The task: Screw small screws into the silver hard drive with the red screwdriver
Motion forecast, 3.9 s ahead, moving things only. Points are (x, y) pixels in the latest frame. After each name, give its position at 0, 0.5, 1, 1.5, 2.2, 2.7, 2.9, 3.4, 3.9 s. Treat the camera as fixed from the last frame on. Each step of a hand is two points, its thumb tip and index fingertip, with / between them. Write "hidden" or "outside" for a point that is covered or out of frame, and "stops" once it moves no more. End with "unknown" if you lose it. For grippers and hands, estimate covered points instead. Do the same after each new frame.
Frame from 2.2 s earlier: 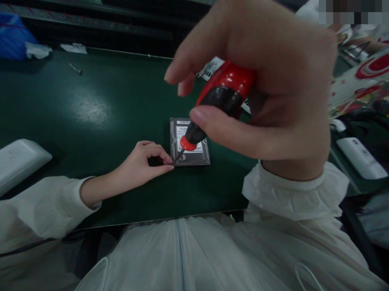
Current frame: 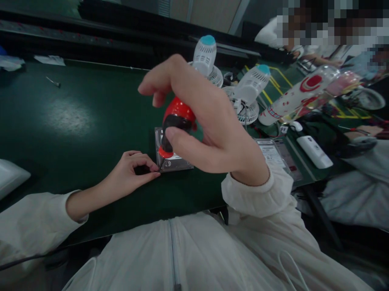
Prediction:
red and black screwdriver: (174, 125) (181, 125) (185, 124) (189, 123) (191, 122) (191, 124) (191, 122) stops
right hand: (178, 123)/(140, 98) (176, 118)/(166, 98) (164, 131)/(174, 123) (178, 129)/(174, 106) (177, 130)/(180, 107) (181, 135)/(174, 93) (178, 126)/(182, 99) (176, 134)/(168, 104) (177, 141)/(176, 102)

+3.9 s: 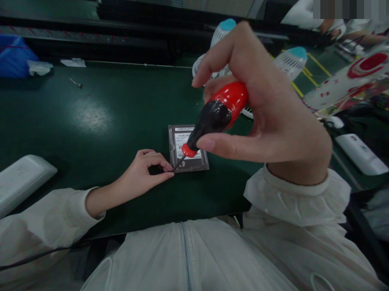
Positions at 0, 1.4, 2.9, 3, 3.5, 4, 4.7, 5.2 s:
right hand: (197, 142)/(195, 96) (206, 139)/(192, 91) (204, 134)/(199, 99) (210, 129)/(197, 94) (204, 140)/(198, 98) (202, 127)/(204, 94) (207, 141)/(204, 104) (203, 129)/(202, 93)

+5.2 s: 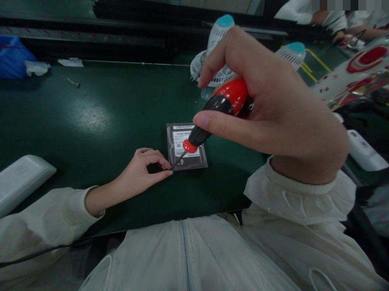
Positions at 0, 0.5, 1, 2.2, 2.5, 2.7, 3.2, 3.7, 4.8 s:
red and black screwdriver: (214, 112) (210, 113) (207, 115) (209, 123) (210, 121) (211, 117) (211, 120) (207, 117) (207, 118)
right hand: (199, 125)/(198, 89) (203, 125)/(199, 93) (203, 133)/(198, 100) (197, 141)/(195, 106) (203, 137)/(196, 101) (191, 125)/(203, 95) (195, 129)/(197, 105) (197, 133)/(197, 103) (197, 135)/(188, 97)

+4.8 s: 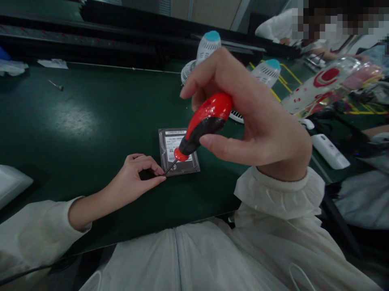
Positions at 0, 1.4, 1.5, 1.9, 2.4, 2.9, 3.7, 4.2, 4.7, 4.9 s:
red and black screwdriver: (199, 126) (198, 122) (198, 123) (198, 121) (196, 120) (196, 120) (197, 119) (197, 118) (198, 120) (194, 118)
right hand: (191, 143)/(181, 105) (190, 139)/(187, 107) (190, 144)/(189, 113) (185, 136)/(185, 109) (186, 125)/(187, 108) (193, 139)/(183, 110) (192, 135)/(179, 93) (184, 134)/(184, 98) (183, 109)/(191, 96) (192, 130)/(193, 102)

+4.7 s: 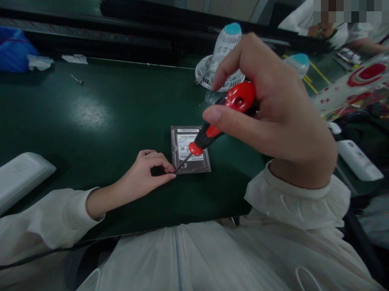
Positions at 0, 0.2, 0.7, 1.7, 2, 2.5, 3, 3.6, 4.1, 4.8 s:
red and black screwdriver: hidden hidden (214, 117) (236, 131) hidden (265, 166) (241, 171) (224, 170) stops
right hand: (206, 108)/(213, 94) (213, 131)/(216, 100) (199, 125)/(195, 108) (205, 127)/(212, 116) (315, 101)/(293, 74) (257, 168)/(271, 159) (230, 179)/(240, 163) (215, 129)/(220, 125) (208, 130)/(213, 121) (191, 132)/(195, 129)

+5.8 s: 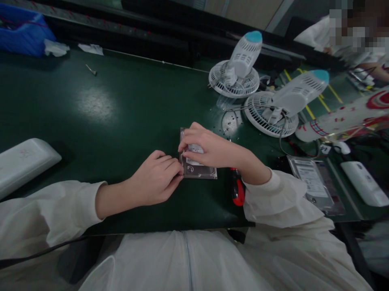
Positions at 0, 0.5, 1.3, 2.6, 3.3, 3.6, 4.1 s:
small screw: (181, 153) (190, 142) (189, 143) (185, 147) stops
left hand: (180, 173)/(179, 177) (169, 167)/(171, 160) (172, 161)/(174, 162) (183, 148)/(183, 151) (182, 146)/(179, 153) (181, 147)/(178, 153) (179, 146)/(177, 153)
right hand: (184, 154)/(181, 155) (194, 143)/(190, 145) (192, 145)/(190, 148) (188, 145)/(188, 152) (186, 148)/(187, 154) stops

